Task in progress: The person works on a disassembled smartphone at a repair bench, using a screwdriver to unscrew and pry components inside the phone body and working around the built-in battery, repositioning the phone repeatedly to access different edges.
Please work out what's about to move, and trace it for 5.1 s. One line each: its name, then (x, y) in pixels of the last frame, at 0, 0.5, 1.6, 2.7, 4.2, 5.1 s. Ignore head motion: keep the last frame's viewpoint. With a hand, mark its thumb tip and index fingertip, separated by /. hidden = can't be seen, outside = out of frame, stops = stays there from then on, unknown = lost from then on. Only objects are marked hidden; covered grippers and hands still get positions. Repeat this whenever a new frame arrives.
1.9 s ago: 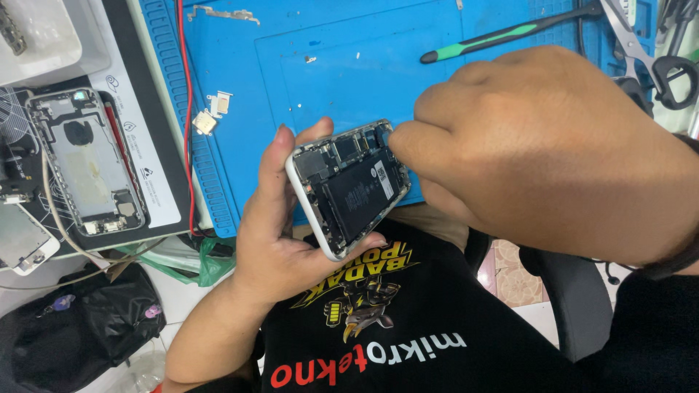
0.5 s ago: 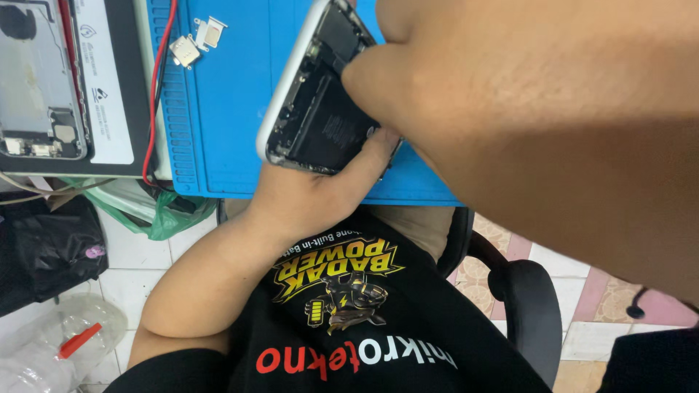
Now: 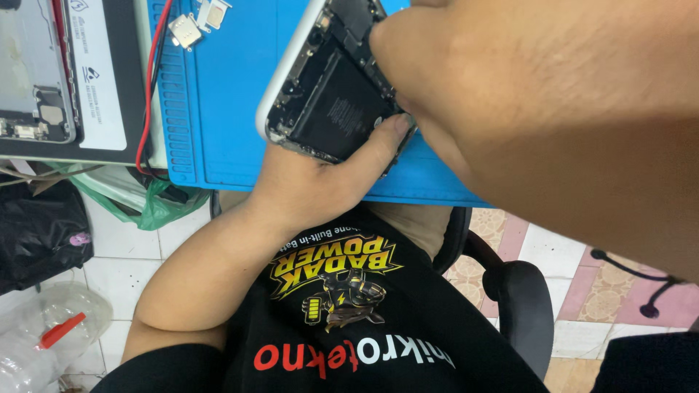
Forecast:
opened white smartphone with exposed battery: (334, 87) (332, 86) (247, 114) (255, 127) (251, 128) (345, 59)
gray precision screwdriver with spiral grip: hidden (500, 83) (433, 139) (438, 151) (421, 140) (614, 194)
left hand: (404, 126)/(401, 109) (388, 118)/(380, 54) (273, 185)/(257, 134) (273, 191)/(266, 166) (276, 197)/(222, 82) (351, 80)/outside
right hand: (425, 102)/(448, 90) (495, 86)/(517, 67) (486, 141)/(483, 136) (483, 144)/(478, 146) (473, 135)/(461, 135) (696, 205)/(687, 203)

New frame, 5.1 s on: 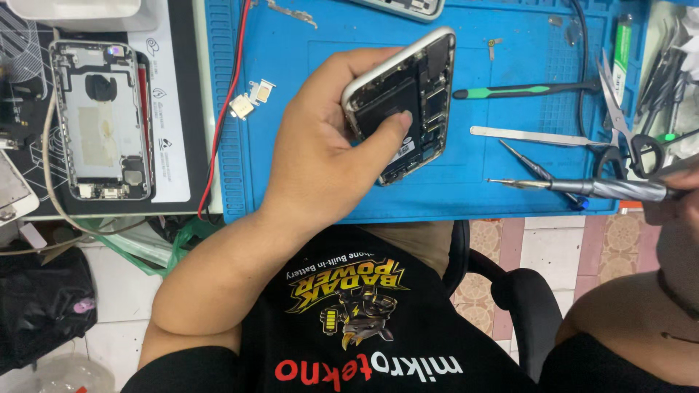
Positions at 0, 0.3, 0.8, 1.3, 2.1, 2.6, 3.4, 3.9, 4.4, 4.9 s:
opened white smartphone with exposed battery: (404, 107) (432, 108) (416, 101) (420, 106) (419, 113) stops
gray precision screwdriver with spiral grip: (595, 188) (576, 196) (530, 178) (505, 175) (480, 160) (492, 153) (460, 155) (448, 161) (443, 162) (441, 163)
left hand: (409, 120)/(399, 70) (431, 118)/(432, 66) (415, 156)/(408, 102) (416, 158)/(414, 107) (407, 163)/(408, 101) stops
right hand: (656, 187)/(650, 187) (633, 204)/(635, 197) (550, 186)/(546, 159) (536, 187)/(534, 166) (509, 176)/(504, 158) (520, 168)/(513, 145) (484, 165)/(480, 153) (473, 170)/(467, 156) (463, 168)/(459, 154) (461, 169)/(457, 155)

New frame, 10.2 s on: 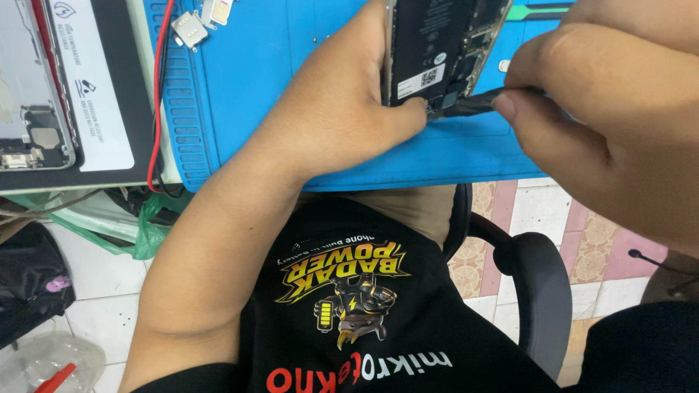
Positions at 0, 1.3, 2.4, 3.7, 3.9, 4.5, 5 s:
opened white smartphone with exposed battery: (443, 36) (440, 36) (439, 35) (434, 36) (431, 37) (422, 44) (421, 27)
gray precision screwdriver with spiral grip: (485, 103) (462, 93) (461, 93) (456, 99) (456, 98) (459, 99) (591, 117)
left hand: (421, 106)/(423, 12) (422, 106)/(427, 7) (426, 107)/(427, 3) (419, 108)/(419, 16) (420, 109)/(419, 10) (418, 110)/(419, 17) (437, 74)/outside
right hand: (507, 105)/(516, 81) (482, 85)/(487, 68) (483, 87)/(489, 71) (480, 94)/(487, 70) (474, 96)/(483, 68) (462, 99)/(462, 69) (605, 121)/(616, 101)

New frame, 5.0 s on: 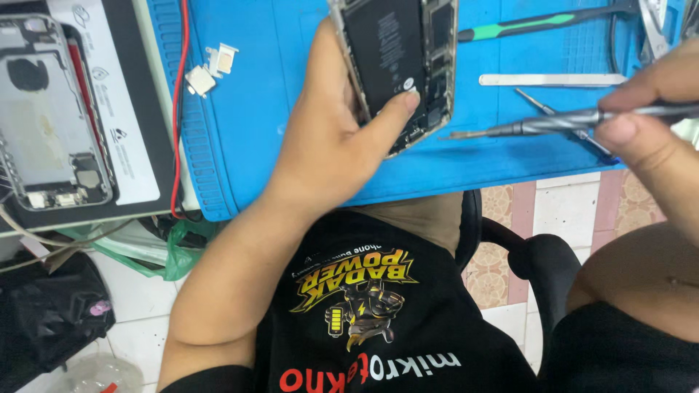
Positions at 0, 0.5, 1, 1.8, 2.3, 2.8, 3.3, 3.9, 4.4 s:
opened white smartphone with exposed battery: (395, 60) (382, 69) (393, 65) (393, 61) (391, 58) (409, 78) (404, 87) (397, 87) (364, 71)
gray precision screwdriver with spiral grip: (573, 121) (517, 143) (500, 141) (515, 147) (551, 150) (434, 152) (422, 151) (421, 149) (538, 157)
left hand: (414, 98)/(379, 16) (405, 136)/(406, 105) (416, 161)/(416, 119) (416, 158)/(414, 134) (397, 144)/(405, 88) (396, 151)/(395, 105) (397, 155)/(401, 114) (396, 154)/(396, 118) (382, 131)/(361, 69)
right hand: (587, 124)/(597, 105) (550, 143)/(559, 136) (528, 140)/(535, 134) (540, 156)/(561, 130) (568, 162)/(580, 130) (479, 163)/(504, 145) (454, 139)/(477, 130) (451, 136)/(465, 121) (542, 148)/(553, 146)

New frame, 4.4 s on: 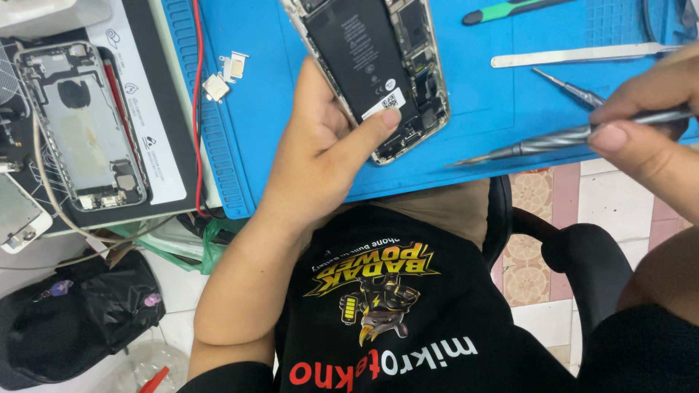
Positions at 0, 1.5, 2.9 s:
opened white smartphone with exposed battery: (369, 60) (361, 42) (373, 57)
gray precision screwdriver with spiral grip: (568, 139) (525, 124) (516, 126)
left hand: (391, 120)/(366, 58) (427, 126)/(416, 95) (422, 132)/(415, 115)
right hand: (572, 128)/(586, 125) (575, 109)/(570, 115) (552, 110)/(562, 109)

